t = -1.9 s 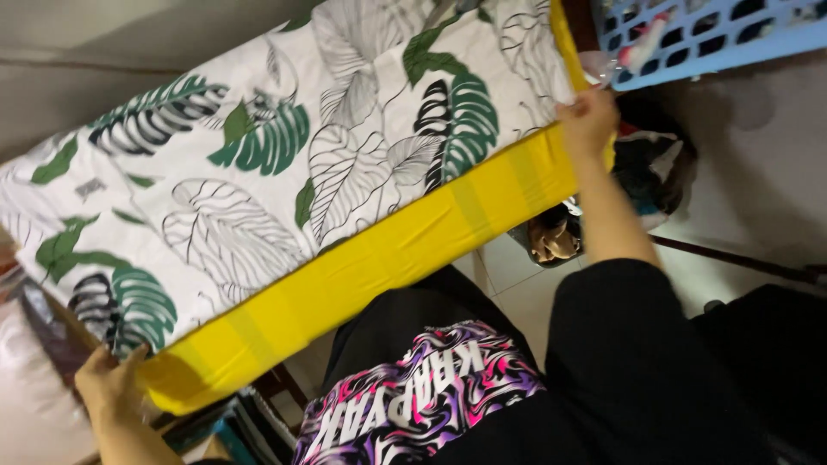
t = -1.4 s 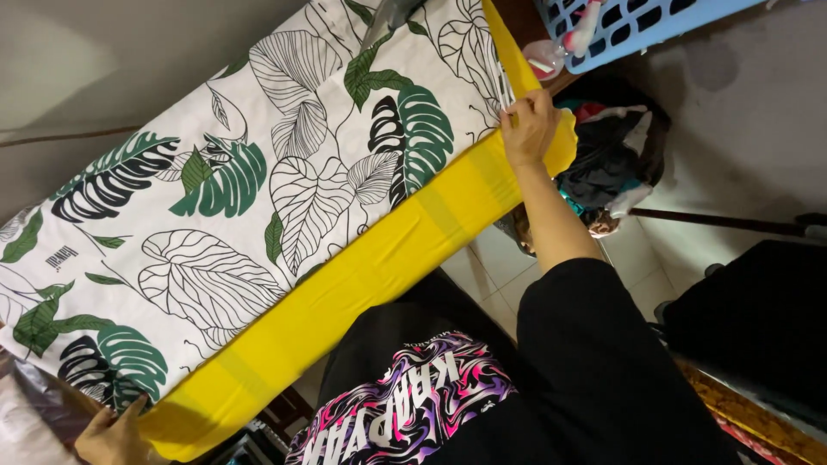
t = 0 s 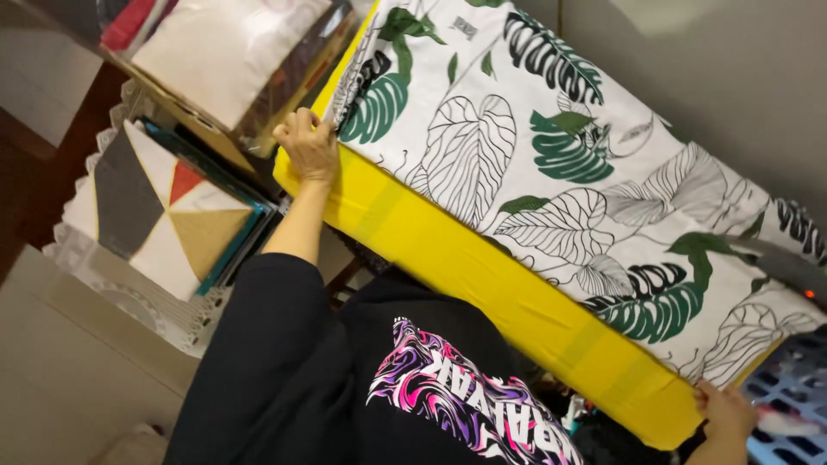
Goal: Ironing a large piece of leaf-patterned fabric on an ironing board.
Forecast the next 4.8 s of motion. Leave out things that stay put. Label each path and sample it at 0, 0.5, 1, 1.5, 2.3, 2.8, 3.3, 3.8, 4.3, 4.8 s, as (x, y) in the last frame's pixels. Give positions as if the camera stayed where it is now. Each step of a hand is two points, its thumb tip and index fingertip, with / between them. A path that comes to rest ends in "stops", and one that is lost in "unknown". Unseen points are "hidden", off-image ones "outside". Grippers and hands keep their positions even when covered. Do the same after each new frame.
white leaf-patterned fabric: (562, 194) (546, 188) (555, 159) (528, 157) stops
grey electric iron: (788, 269) (788, 269) (788, 269) outside outside (707, 279) (749, 270) (685, 227) (658, 313) (679, 343)
left hand: (334, 126)/(333, 127) (320, 106)/(312, 111) (341, 97)/(322, 97) (592, 266)/(624, 242) (692, 288)/(728, 261) (647, 253)/(675, 220) (640, 236)/(661, 202) (598, 181)/(611, 145) (598, 182)/(606, 145) (641, 299)/(665, 267)
right hand: (698, 378)/(704, 383) (688, 375)/(692, 375) (718, 368)/(741, 371) outside outside (701, 264)/(733, 280) (723, 253)/(762, 259) (655, 216)/(686, 221) (622, 311)/(653, 315) (691, 325)/(719, 344)

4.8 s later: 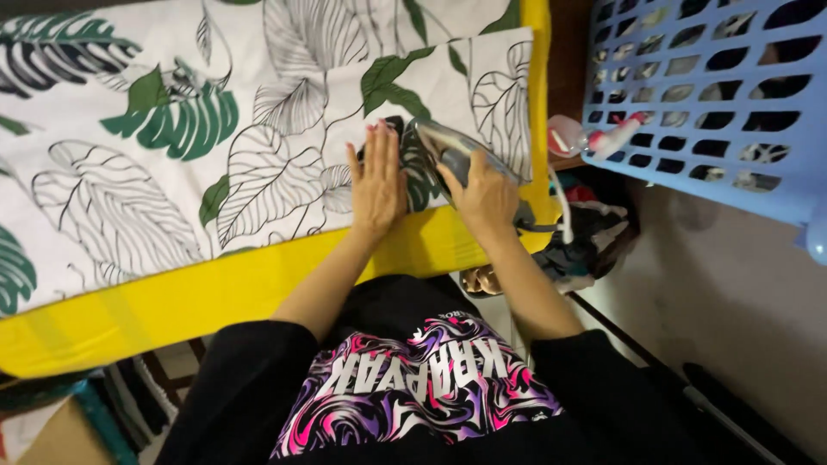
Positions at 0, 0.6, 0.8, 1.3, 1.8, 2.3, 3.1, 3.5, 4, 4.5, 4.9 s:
grey electric iron: (468, 174) (524, 68) (517, 85) (519, 183) (460, 106) (330, 79) (403, 192) (327, 208) (280, 115) (259, 165) (211, 121)
left hand: (404, 174)/(389, 133) (430, 175)/(421, 130) (427, 171)/(418, 127) (425, 169)/(407, 122) (339, 159)/(320, 114) (213, 167)/(177, 121) (245, 184)/(228, 143) (134, 219)/(108, 182) (22, 258)/outside (71, 193)/(24, 150) outside
right hand: (438, 167)/(471, 161) (529, 25)/(564, 25) (520, 44)/(557, 39) (518, 165)/(550, 157) (424, 113)/(456, 89) (253, 101)/(285, 75) (341, 228)/(362, 207) (257, 251)/(278, 226) (188, 133)/(226, 110) (165, 227)/(183, 199) (100, 193)/(121, 156)

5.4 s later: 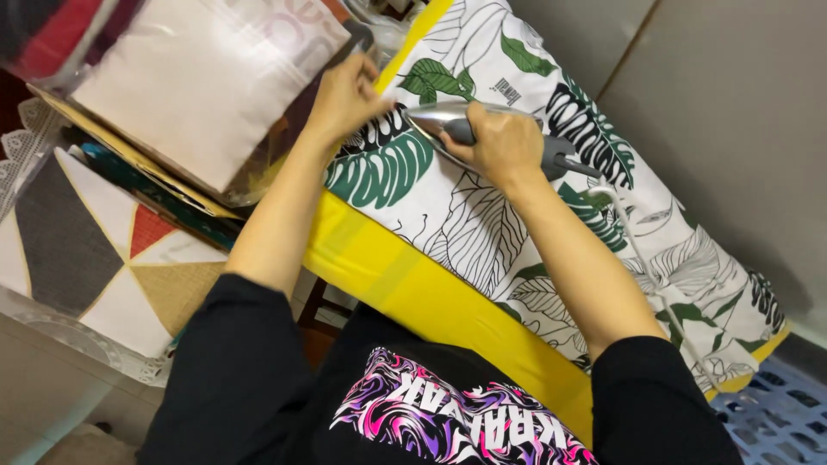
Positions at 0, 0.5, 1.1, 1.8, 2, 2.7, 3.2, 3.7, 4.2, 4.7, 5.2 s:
white leaf-patterned fabric: (556, 213) (549, 192) (532, 195) (535, 209) (555, 203) stops
grey electric iron: (488, 136) (439, 85) (354, 159) (340, 196) (362, 147) (417, 234) (508, 133) (508, 285) (593, 201) (579, 324) (635, 271)
left hand: (388, 101)/(373, 79) (321, 182)/(307, 163) (297, 186)/(280, 179) (286, 219)/(271, 214) (312, 212)/(299, 201) (323, 139)/(315, 111) (387, 140)/(374, 93) (424, 141)/(408, 97) (505, 211)/(506, 165) (519, 210)/(518, 167) (572, 258)/(576, 216)
right hand: (444, 134)/(475, 124) (406, 57)/(446, 52) (316, 155)/(352, 145) (288, 211)/(320, 197) (313, 150)/(351, 138) (368, 244)/(393, 229) (499, 110)/(533, 108) (480, 287)/(505, 287) (606, 186)/(633, 193) (560, 330)/(579, 335) (659, 256)/(685, 267)

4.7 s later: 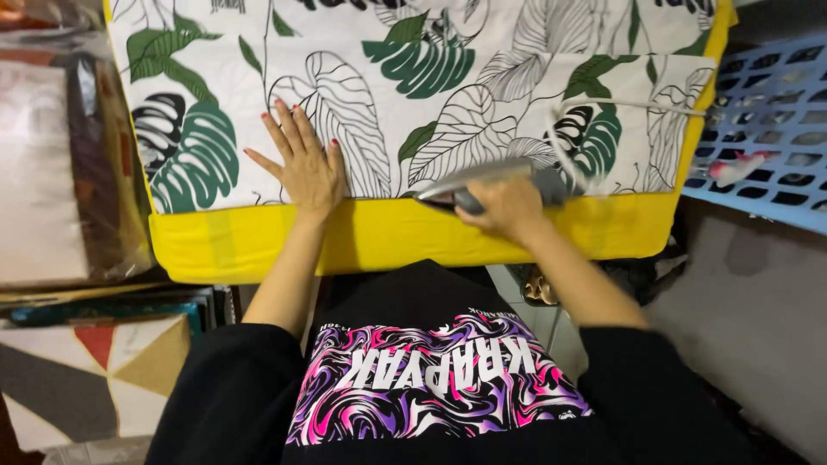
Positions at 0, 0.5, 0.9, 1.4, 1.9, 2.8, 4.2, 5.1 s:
white leaf-patterned fabric: (413, 90) (413, 90) (413, 90) (413, 90) (413, 90) (416, 93) outside (315, 28)
grey electric iron: (491, 189) (514, 101) (588, 112) (628, 167) (718, 121) (680, 166) (558, 135) (558, 135)
left hand: (334, 139)/(298, 105) (419, 142)/(392, 103) (427, 139)/(398, 100) (515, 172)/(505, 125) (603, 207)/(625, 181) (630, 157)/(671, 119) outside outside
right hand: (457, 210)/(479, 201) (490, 78)/(527, 67) (541, 133)/(556, 117) (601, 154)/(630, 145) (726, 86)/(753, 97) (693, 136)/(719, 130) outside unknown

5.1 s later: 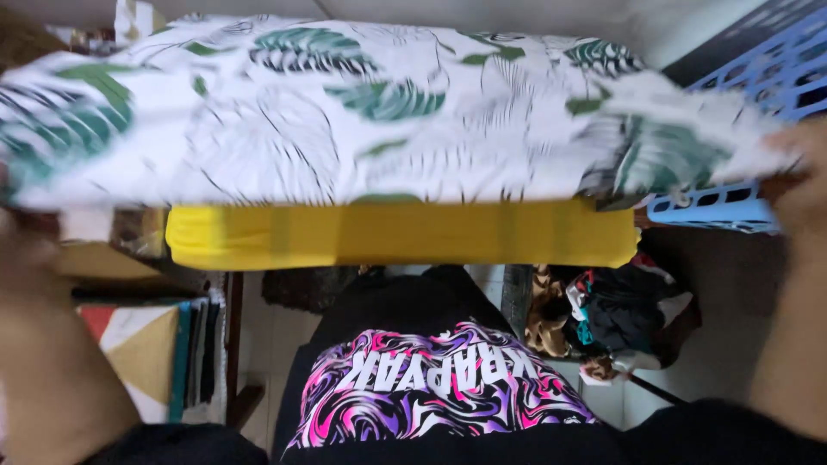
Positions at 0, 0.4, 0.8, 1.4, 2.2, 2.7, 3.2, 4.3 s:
white leaf-patterned fabric: (381, 110) (392, 155) (410, 159) (398, 173) (387, 180) (363, 166) (362, 159) (367, 168)
grey electric iron: (618, 199) (618, 199) (618, 199) (618, 199) (696, 156) (562, 254) stops
left hand: (21, 159)/(41, 134) (153, 276)/(145, 265) (201, 274)/(204, 264) (211, 300)/(185, 299) (550, 282)/(577, 260) (514, 113)/(514, 107) (536, 61)/(538, 56) (538, 169)/(562, 147)

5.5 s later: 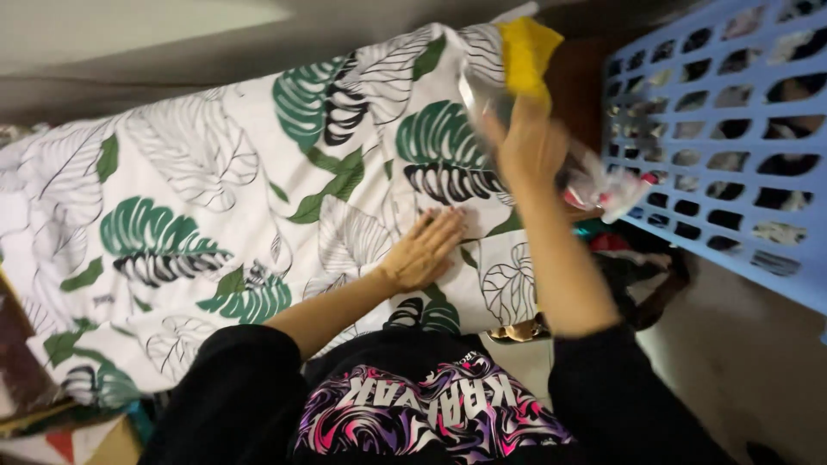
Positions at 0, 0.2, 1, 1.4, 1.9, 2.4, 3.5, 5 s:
white leaf-patterned fabric: (258, 220) (258, 220) (258, 220) (258, 220) (258, 220) (258, 220) (258, 220) (265, 254)
grey electric iron: (501, 123) (482, 68) (439, 157) (409, 165) (461, 77) (431, 227) (359, 180) (211, 222)
left hand: (449, 248)/(461, 209) (441, 239)/(452, 200) (396, 309)/(409, 274) (341, 250)/(334, 212) (336, 240)/(312, 201) (309, 203)/(299, 160) (207, 224)/(172, 196) outside
right hand: (483, 111)/(521, 104) (469, 48)/(508, 41) (390, 181)/(428, 162) (354, 195)/(366, 178) (413, 103)/(464, 81) (388, 280)/(411, 253) (311, 196)/(351, 183) (158, 239)/(194, 208)

